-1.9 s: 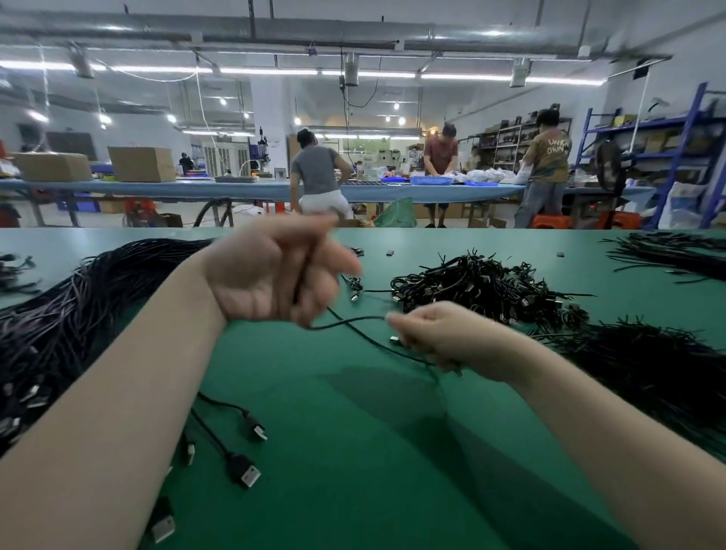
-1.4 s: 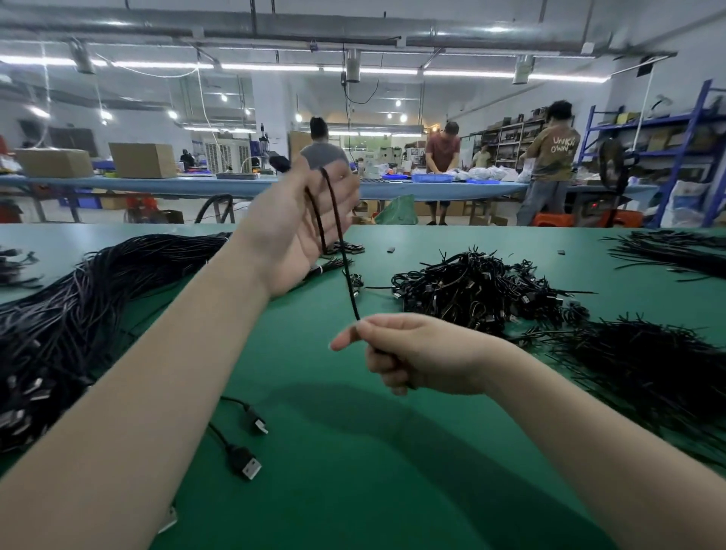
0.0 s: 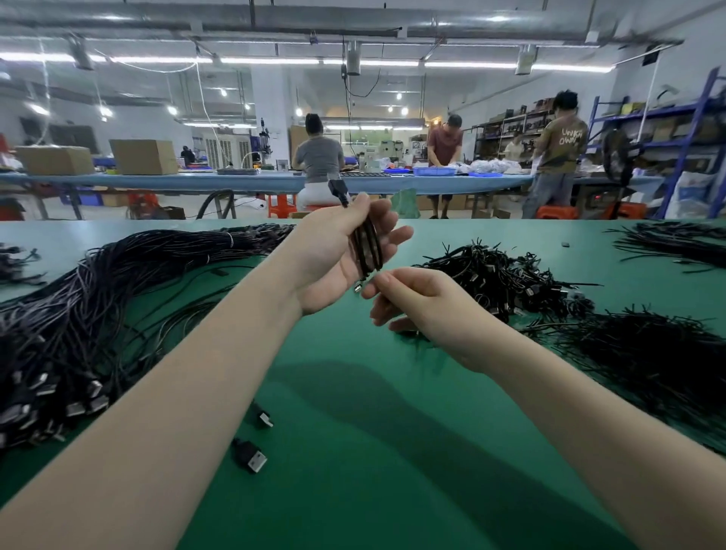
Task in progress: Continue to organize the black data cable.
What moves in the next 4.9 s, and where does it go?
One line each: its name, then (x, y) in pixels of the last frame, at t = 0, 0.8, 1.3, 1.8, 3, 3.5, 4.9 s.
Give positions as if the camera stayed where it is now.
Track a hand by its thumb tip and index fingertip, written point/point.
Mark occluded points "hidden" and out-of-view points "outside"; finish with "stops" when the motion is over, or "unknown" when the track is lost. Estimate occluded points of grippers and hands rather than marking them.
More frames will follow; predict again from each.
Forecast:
black USB cable: (364, 245) (380, 271) (386, 276) (396, 275) (438, 345) (397, 320) (388, 310)
left hand: (365, 200)/(392, 213) (386, 227)/(402, 241) (393, 231)/(406, 250) (407, 246)/(419, 268) (428, 347)/(422, 356) (391, 322)/(379, 345) (386, 315)/(377, 341)
right hand: (372, 272)/(360, 300) (394, 271)/(389, 279) (390, 256)/(375, 279) (377, 278)/(374, 290) (467, 327)/(466, 333) (602, 358)/(625, 351) (568, 306)/(571, 313)

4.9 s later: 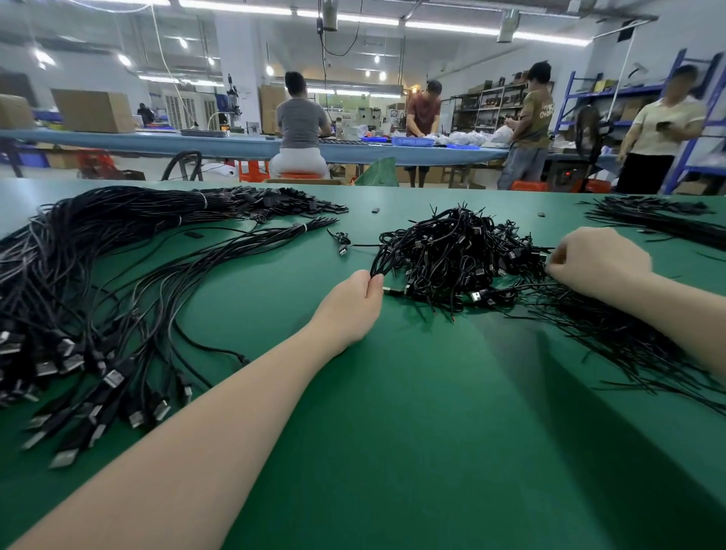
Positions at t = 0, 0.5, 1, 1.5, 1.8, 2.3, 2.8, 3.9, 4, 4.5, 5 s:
black USB cable: (379, 268) (389, 275) (414, 298) (384, 247) (383, 261) (387, 266) (388, 266) (391, 261) (392, 265) (389, 266) (399, 268)
black twist tie: (544, 255) (397, 283) (402, 285) (391, 257) (391, 271) (394, 276) (399, 273) (394, 271) (393, 273) (391, 277) (405, 266)
left hand: (377, 272)/(368, 299) (389, 282)/(374, 300) (408, 298)/(395, 298) (385, 258)/(392, 275) (383, 266)/(388, 267) (388, 268)/(393, 269) (394, 266)/(391, 258) (383, 262)/(389, 269) (385, 264)/(391, 273) (382, 266)/(388, 270) (386, 253)/(384, 295)
right hand: (553, 264)/(554, 271) (399, 270)/(403, 275) (398, 278)/(400, 279) (385, 259)/(386, 267) (389, 269)/(390, 277) (390, 280)/(393, 284) (397, 277)/(402, 282) (399, 267)/(398, 280) (394, 269)/(392, 284) (394, 275)/(393, 286) (419, 261)/(416, 265)

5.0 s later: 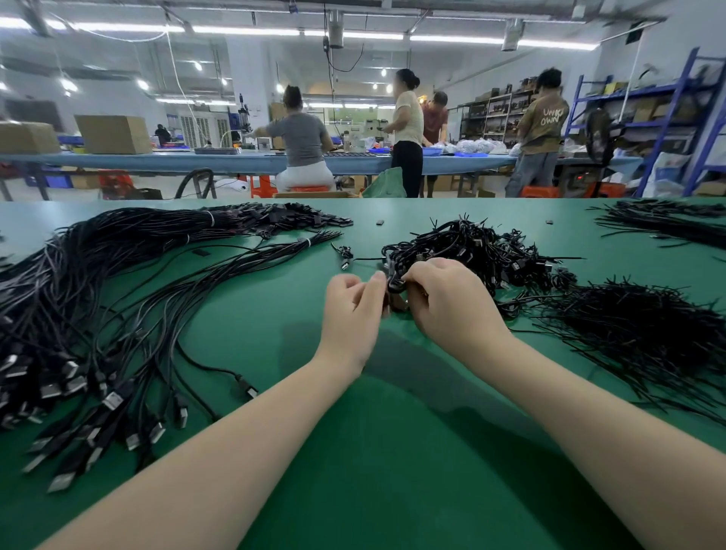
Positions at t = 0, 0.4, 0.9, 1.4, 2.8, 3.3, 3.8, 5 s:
left hand: (381, 270)/(381, 312) (363, 265)/(386, 249) (377, 278)/(398, 275) (390, 299)/(403, 264) (394, 274)/(397, 298) (392, 290)/(399, 256) (394, 274)/(400, 292) (385, 264)/(389, 286)

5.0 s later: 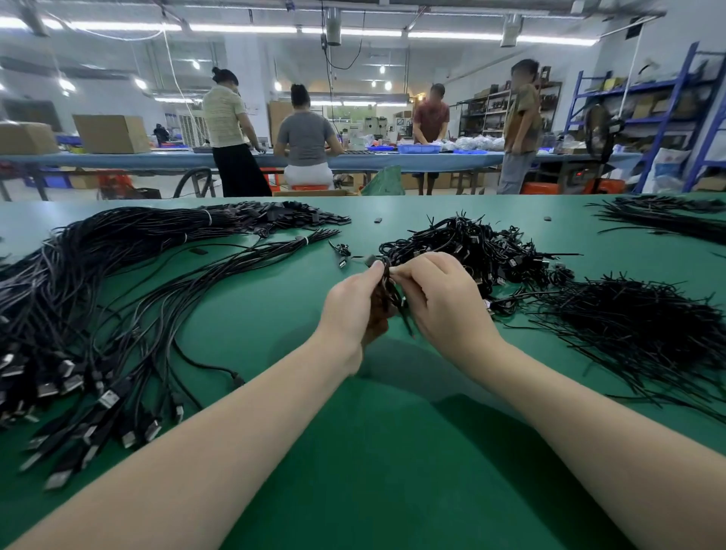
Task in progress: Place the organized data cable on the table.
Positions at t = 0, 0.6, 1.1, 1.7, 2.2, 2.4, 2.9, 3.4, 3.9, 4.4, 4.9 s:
black USB cable: hidden hidden hidden hidden hidden hidden hidden (177, 176) (381, 283) (349, 286) (327, 251)
left hand: (381, 261)/(385, 283) (209, 281)/(212, 280) (131, 298)/(116, 302) (153, 289)/(164, 293) (153, 286)/(127, 295) (147, 288)/(131, 299) unknown
right hand: (401, 275)/(401, 276) (434, 208)/(429, 183) (333, 330)/(320, 323) (113, 338)/(117, 317) (88, 339)/(125, 312) (93, 343)/(127, 322) (93, 341)/(132, 319) (165, 258)/(219, 213) (406, 281)/(424, 281) (357, 235)/(362, 256) (335, 253)/(321, 279)

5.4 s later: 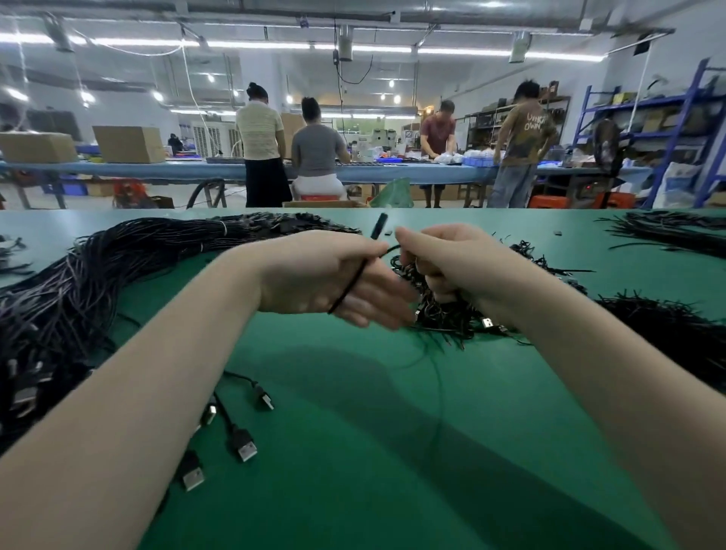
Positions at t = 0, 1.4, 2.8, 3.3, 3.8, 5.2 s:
black USB cable: (358, 273) (361, 251) (378, 270) (384, 277) (425, 319) (394, 295)
left hand: (391, 250)/(411, 307) (357, 211)/(399, 231) (378, 219)/(401, 240) (385, 248)/(410, 271) (397, 326)/(405, 317) (395, 307)/(391, 332)
right hand: (394, 227)/(400, 262) (371, 251)/(363, 280) (381, 253)/(369, 278) (379, 276)/(385, 303) (423, 322)/(447, 336) (569, 286)/(570, 289)

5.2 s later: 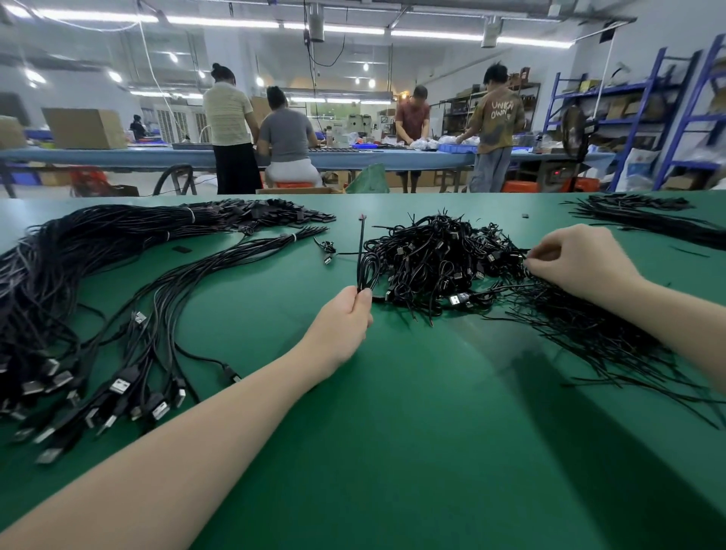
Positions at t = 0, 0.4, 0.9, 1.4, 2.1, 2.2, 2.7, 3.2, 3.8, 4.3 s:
black USB cable: (364, 276) (361, 275) (369, 284) (382, 293) (405, 313) (412, 315) (358, 260) (358, 271) (355, 270) (356, 276)
black twist tie: (524, 260) (519, 241) (371, 290) (377, 291) (386, 298) (391, 297) (367, 272) (366, 283) stops
left hand: (365, 287)/(362, 311) (364, 287)/(359, 310) (375, 292)/(367, 314) (385, 307)/(379, 323) (405, 321)/(389, 330) (410, 324)/(392, 333) (361, 272)/(365, 294) (362, 281)/(366, 295) (357, 280)/(363, 298) (348, 269)/(361, 291)
right hand: (529, 262)/(530, 265) (525, 255)/(530, 256) (372, 291)/(375, 291) (371, 291)/(372, 286) (386, 304)/(384, 303) (387, 302)/(387, 300) (364, 274)/(373, 275) (366, 284)/(370, 289) stops

